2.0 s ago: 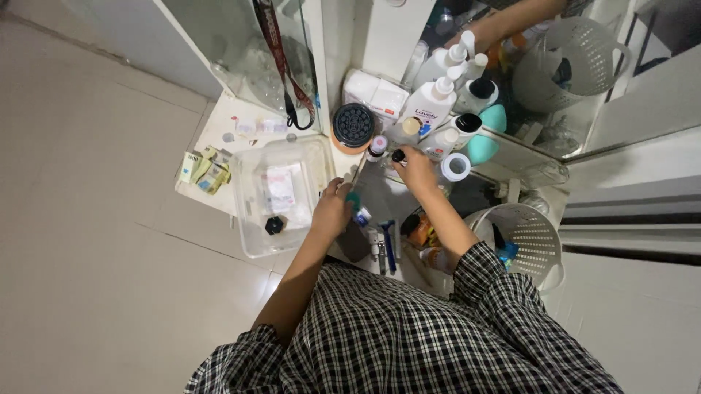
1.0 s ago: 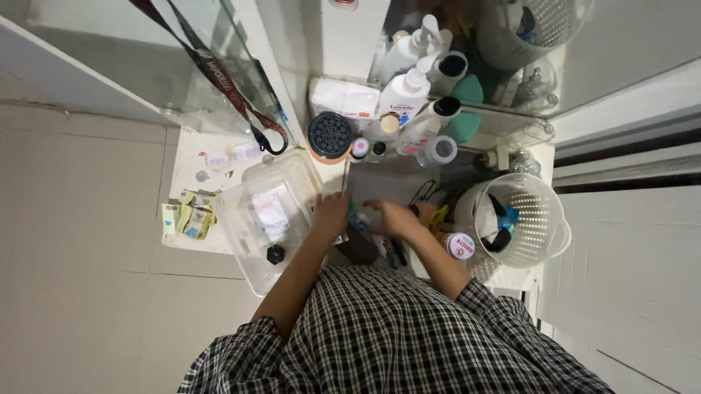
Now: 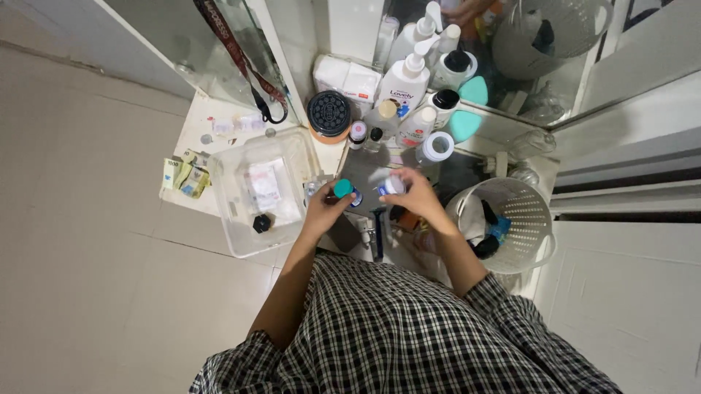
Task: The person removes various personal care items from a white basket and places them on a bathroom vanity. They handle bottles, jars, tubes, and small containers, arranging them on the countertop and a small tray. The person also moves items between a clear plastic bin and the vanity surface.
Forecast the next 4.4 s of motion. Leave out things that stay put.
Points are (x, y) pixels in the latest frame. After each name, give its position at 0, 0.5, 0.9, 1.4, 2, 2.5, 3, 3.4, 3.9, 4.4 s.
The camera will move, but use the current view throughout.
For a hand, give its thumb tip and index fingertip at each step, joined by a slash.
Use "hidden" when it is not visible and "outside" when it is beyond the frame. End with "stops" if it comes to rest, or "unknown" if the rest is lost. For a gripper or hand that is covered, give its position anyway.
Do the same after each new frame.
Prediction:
small bottle with teal cap: (345, 190) (359, 200) (361, 194) (359, 180) (367, 164) (389, 148) (387, 141) stops
small blue bottle with white cap: (391, 186) (391, 182) (390, 178) (383, 152) stops
orange powder bottle with white printed lid: (430, 235) (430, 235) (430, 235) (430, 235) (430, 235) (430, 235) (430, 235) (430, 235) (441, 233) (397, 195)
left hand: (355, 195)/(343, 182) (372, 207)/(358, 191) (374, 202)/(362, 187) (369, 190)/(361, 171) (374, 173)/(365, 150) (357, 184)/(359, 170) (356, 189)/(353, 175) (387, 214)/(388, 198) (440, 250)/(447, 215) (414, 209)/(387, 177)
right hand: (382, 203)/(392, 174) (390, 197)/(391, 168) (399, 187)/(394, 187) (390, 161)/(390, 157) (359, 177)/(363, 160) (376, 155)/(391, 138) (396, 165)/(406, 149) (436, 177)/(440, 166) (447, 171)/(447, 164) (405, 225)/(407, 188)

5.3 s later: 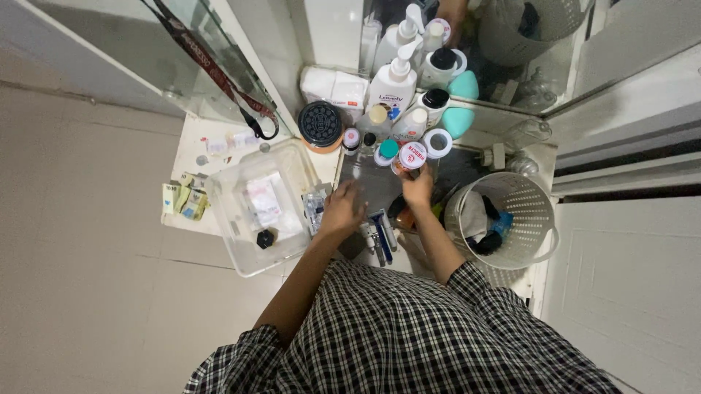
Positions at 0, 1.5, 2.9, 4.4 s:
beige cosmetic tube: hidden (421, 256) (360, 165) (353, 157)
slim white tube: (389, 232) (389, 232) (389, 232) (388, 217)
left hand: (368, 205)/(363, 187) (398, 242)/(398, 229) (340, 201)/(335, 187) (355, 207)/(349, 189)
right hand: (396, 169)/(418, 157) (434, 275)/(432, 253) (358, 171)/(360, 165) (388, 233)/(396, 226)

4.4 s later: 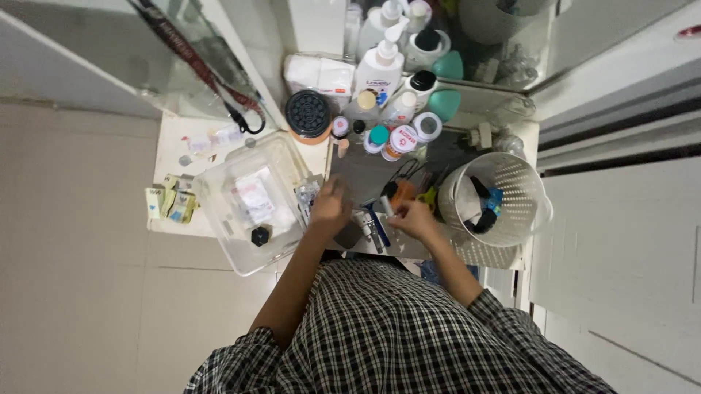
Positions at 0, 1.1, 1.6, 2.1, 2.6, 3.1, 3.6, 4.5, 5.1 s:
slim white tube: (387, 207) (358, 148) stops
small clear vial with pale cap: hidden hidden hidden (430, 229) (403, 204) (382, 226) (365, 167) (370, 153) (370, 152)
left hand: (354, 199)/(346, 181) (326, 193)/(324, 181) (357, 199)/(362, 191) (402, 216)/(402, 206) (399, 228)/(394, 219) (377, 223)/(382, 220) (337, 202)/(337, 199) (330, 187)/(330, 179) (345, 197)/(344, 189)
right hand: (388, 223)/(396, 215) (349, 154)/(358, 148) (414, 199)/(422, 187) (429, 240)/(434, 216) (406, 212)/(410, 184) (386, 224)/(379, 209) (357, 173)/(363, 171) (367, 162)/(369, 157) (390, 226)/(390, 221)

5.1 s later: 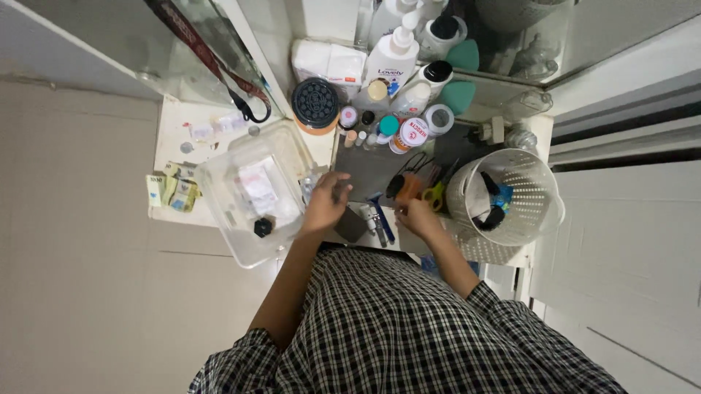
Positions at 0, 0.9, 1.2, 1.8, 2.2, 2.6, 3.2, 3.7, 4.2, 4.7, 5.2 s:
orange packet: (410, 189) (412, 202) (411, 198) (388, 170) (358, 164) (367, 161) stops
blue and teal razor: (383, 219) (383, 219) (383, 219) (383, 219) (383, 219) (383, 219) (383, 215) (396, 211) (374, 189) stops
left hand: (350, 185)/(348, 176) (388, 225)/(385, 213) (404, 221)/(379, 200) (366, 207)/(355, 189) (345, 200)/(340, 184) (345, 200)/(339, 183) (367, 215)/(356, 204) (394, 227)/(389, 215) (389, 198)/(383, 204) (381, 195)/(374, 193) (385, 192)/(378, 184)
right hand: (395, 216)/(395, 211) (415, 208)/(419, 191) (425, 201)/(429, 191) (400, 170)/(404, 164) (372, 160)/(378, 155) (378, 205)/(381, 197) (386, 230)/(391, 224) (405, 232)/(404, 220) (416, 213)/(415, 203) (406, 197)/(407, 186) (419, 195)/(427, 182)

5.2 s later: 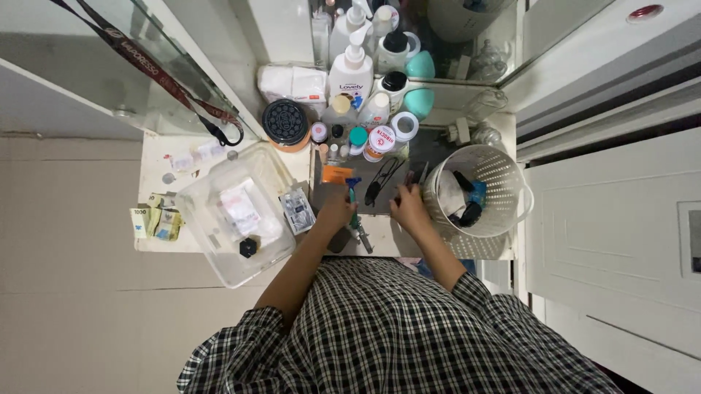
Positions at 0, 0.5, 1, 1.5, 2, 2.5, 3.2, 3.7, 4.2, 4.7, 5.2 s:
blue and teal razor: (352, 196) (366, 197) (374, 188) (358, 203) (358, 203) (358, 203) (363, 195) (369, 196) (368, 201) (367, 199) (361, 201)
dark red lip gloss tube: (409, 181) (405, 194) (388, 198) (379, 174) (361, 150) (358, 154) (362, 150) stops
black pendant with cord: (375, 189) (375, 189) (375, 189) (375, 189) (375, 189) (375, 189) (376, 189) (383, 187) (399, 204) (392, 213) (389, 211)
left hand: (357, 202)/(351, 195) (376, 206)/(372, 185) (383, 222)/(380, 204) (352, 228)/(344, 214) (314, 206)/(310, 188) (313, 200)/(311, 183) (363, 208)/(360, 198) (372, 216)/(367, 206) stops
right hand: (390, 201)/(398, 187) (401, 198)/(400, 188) (405, 201)/(401, 188) (387, 186)/(390, 173) (351, 157)/(357, 147) (354, 166)/(362, 156) (371, 197)/(386, 186) (380, 193)/(386, 190) (397, 213)/(401, 208) (390, 222)/(394, 217) (391, 206)/(389, 196)

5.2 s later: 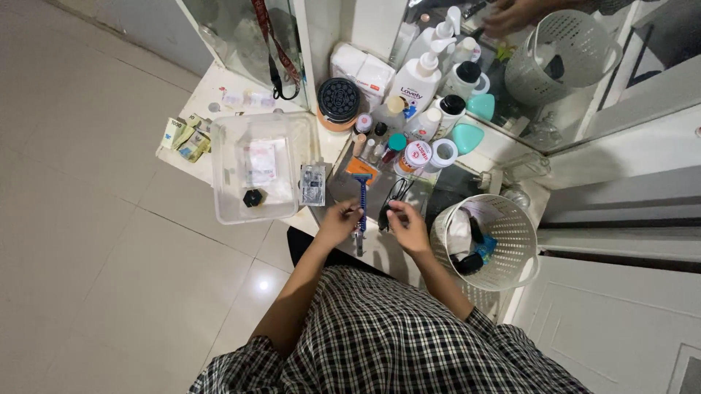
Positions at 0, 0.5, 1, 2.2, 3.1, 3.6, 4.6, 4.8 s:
blue and teal razor: (363, 198) (353, 188) (335, 156) stops
black pendant with cord: (384, 217) (385, 201) stops
silver printed sachet: (313, 184) (313, 184) (313, 184) (352, 167) (371, 211) (367, 207) (357, 193) (357, 193)
flat grey case: (318, 205) (318, 205) (318, 205) (318, 205) (318, 205) (318, 205) (313, 169) (308, 171)
left hand: (366, 213)/(363, 205) (341, 188)/(342, 181) (298, 151)/(301, 139) (343, 157)/(345, 170) (371, 213)/(368, 202) (364, 209)/(363, 195) (313, 168)/(310, 143) (304, 162)/(303, 140)
right hand: (387, 210)/(390, 201) (344, 203)/(348, 195) (322, 168)/(329, 164) (359, 167)/(362, 157) (398, 221)/(405, 206) (396, 215)/(402, 205) (298, 213)/(314, 177) (304, 206)/(324, 169)

